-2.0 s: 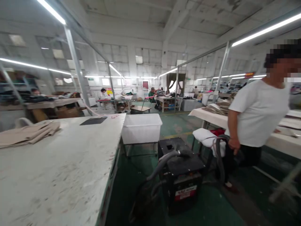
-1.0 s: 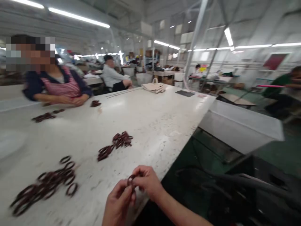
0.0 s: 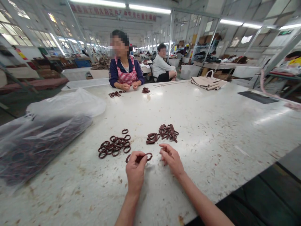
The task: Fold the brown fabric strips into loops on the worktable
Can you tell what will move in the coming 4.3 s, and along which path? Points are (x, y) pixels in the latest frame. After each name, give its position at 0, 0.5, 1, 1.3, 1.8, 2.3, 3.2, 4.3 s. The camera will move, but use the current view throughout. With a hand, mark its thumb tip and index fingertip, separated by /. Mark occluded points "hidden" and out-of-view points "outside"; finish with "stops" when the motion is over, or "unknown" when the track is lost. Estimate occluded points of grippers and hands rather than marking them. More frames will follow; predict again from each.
brown fabric loop: (148, 157) (151, 146) hidden hidden hidden hidden hidden hidden
brown fabric loop: hidden (136, 159) (158, 160) (163, 160) (154, 162) (154, 158) (158, 147) (159, 148)
left hand: (146, 158)/(145, 157) (141, 157)/(141, 152) (156, 159)/(160, 161) (163, 162)/(162, 162) (154, 161)/(152, 162) (151, 162)/(153, 160) (149, 160)/(151, 157) (155, 159)/(156, 160)
right hand: (163, 152)/(160, 147) (154, 149)/(153, 149) (162, 158)/(162, 160) (162, 158)/(163, 157) (157, 163)/(157, 162) (159, 156)/(157, 156) (163, 152)/(156, 143) (157, 157)/(159, 152)

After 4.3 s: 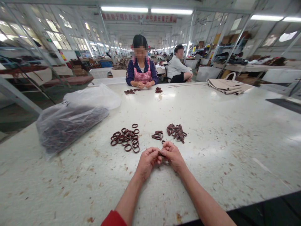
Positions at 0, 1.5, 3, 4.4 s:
brown fabric loop: (161, 154) (155, 151) hidden hidden
left hand: (159, 152)/(160, 153) (153, 152)/(153, 152) (156, 152)/(157, 154) (151, 154)/(154, 153)
right hand: (161, 151)/(164, 148) (160, 153)/(159, 153) (160, 157)/(159, 156) (162, 152)/(159, 147)

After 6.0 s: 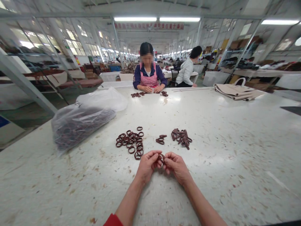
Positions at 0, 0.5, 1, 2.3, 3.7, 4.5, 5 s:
left hand: (160, 155)/(162, 153) (161, 156)/(162, 153) (163, 160)/(160, 162) (158, 159)/(160, 159) (166, 165)/(171, 157) (168, 163)/(169, 162) (168, 167)/(168, 166)
right hand: (165, 160)/(165, 160) (161, 160)/(159, 162) (166, 163)/(163, 160) (167, 159)/(166, 158) (172, 159)/(167, 159) (171, 164)/(171, 159) (172, 164)/(173, 164)

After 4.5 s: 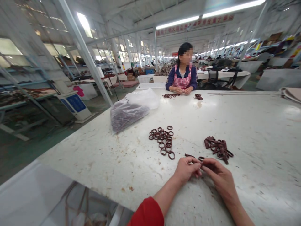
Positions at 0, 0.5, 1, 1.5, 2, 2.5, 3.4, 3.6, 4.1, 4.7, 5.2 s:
brown fabric loop: (199, 166) (203, 169) (201, 166) (196, 166) (201, 165) (194, 155) (208, 156) stops
brown fabric loop: hidden hidden hidden hidden hidden (178, 145) (202, 166) (202, 164) (193, 159) (195, 159) (198, 159)
left hand: (202, 165)/(202, 165) (202, 169)/(202, 169) (201, 168)/(197, 165) (192, 169)/(196, 167) (195, 168)/(200, 168) (180, 149)/(180, 143) (203, 167)/(201, 169) (202, 167)/(199, 167) (192, 158)/(190, 161) (197, 157)/(194, 161) (196, 160)/(193, 157)
right hand: (204, 168)/(204, 163) (206, 168)/(206, 168) (207, 167)/(203, 161) (200, 171)/(197, 160) (201, 167)/(202, 169) (200, 164)/(195, 155) (205, 165)/(209, 166) (205, 164)/(208, 165) (197, 166)/(195, 159) (198, 164)/(200, 166) (203, 162)/(203, 161)

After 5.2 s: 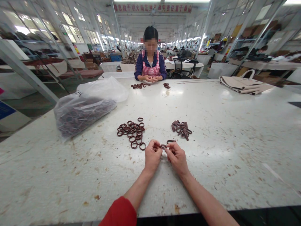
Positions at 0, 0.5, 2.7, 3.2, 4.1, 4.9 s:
brown fabric loop: (163, 147) (169, 142) hidden hidden hidden hidden
brown fabric loop: hidden hidden (168, 143) (189, 133) hidden hidden
brown fabric loop: hidden hidden hidden (142, 139) (177, 138) (176, 140)
brown fabric loop: hidden hidden hidden hidden (162, 141) (168, 148)
left hand: (162, 148)/(159, 146) (158, 148)/(161, 142) (168, 148)/(166, 146) (149, 137)/(146, 135) (164, 142)/(162, 140) (170, 148)/(167, 150)
right hand: (167, 149)/(168, 147) (173, 146)/(170, 145) (172, 147)/(166, 144) (187, 137)/(186, 133) (180, 143)/(178, 142) (168, 146)/(170, 147)

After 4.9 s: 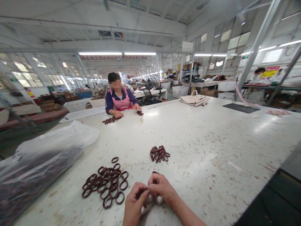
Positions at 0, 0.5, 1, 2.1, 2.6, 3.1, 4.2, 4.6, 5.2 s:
brown fabric loop: (148, 190) (148, 190) (145, 190) (145, 188) (140, 191) (156, 177) hidden hidden hidden
right hand: (148, 188)/(151, 188) (152, 188)/(151, 186) (145, 198)/(147, 192) (149, 190)/(146, 193) (142, 200)/(144, 197) (160, 180)/(157, 179) (150, 188)/(152, 187) (152, 188)/(150, 183) (149, 192)/(143, 189)

